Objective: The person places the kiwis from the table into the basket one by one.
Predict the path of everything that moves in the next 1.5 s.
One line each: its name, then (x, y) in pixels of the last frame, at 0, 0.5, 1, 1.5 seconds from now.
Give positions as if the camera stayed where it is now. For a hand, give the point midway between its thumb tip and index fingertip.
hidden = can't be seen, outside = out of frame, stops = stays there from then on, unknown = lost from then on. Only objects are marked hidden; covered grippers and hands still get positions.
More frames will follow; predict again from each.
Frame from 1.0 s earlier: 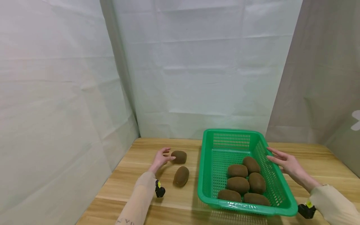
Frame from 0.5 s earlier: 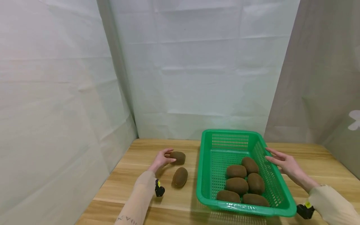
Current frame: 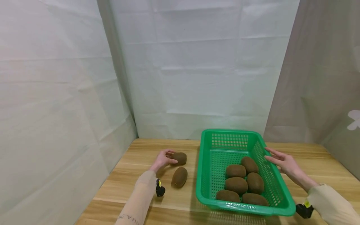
brown kiwi: (179, 159) (177, 151) (184, 137) (202, 133)
left hand: (170, 158) (169, 152) (176, 138) (194, 133)

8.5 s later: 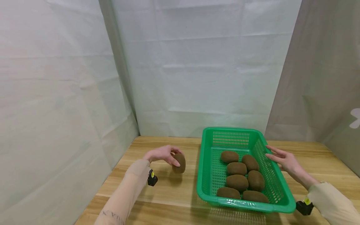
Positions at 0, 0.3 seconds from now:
left hand: (175, 162) (179, 155)

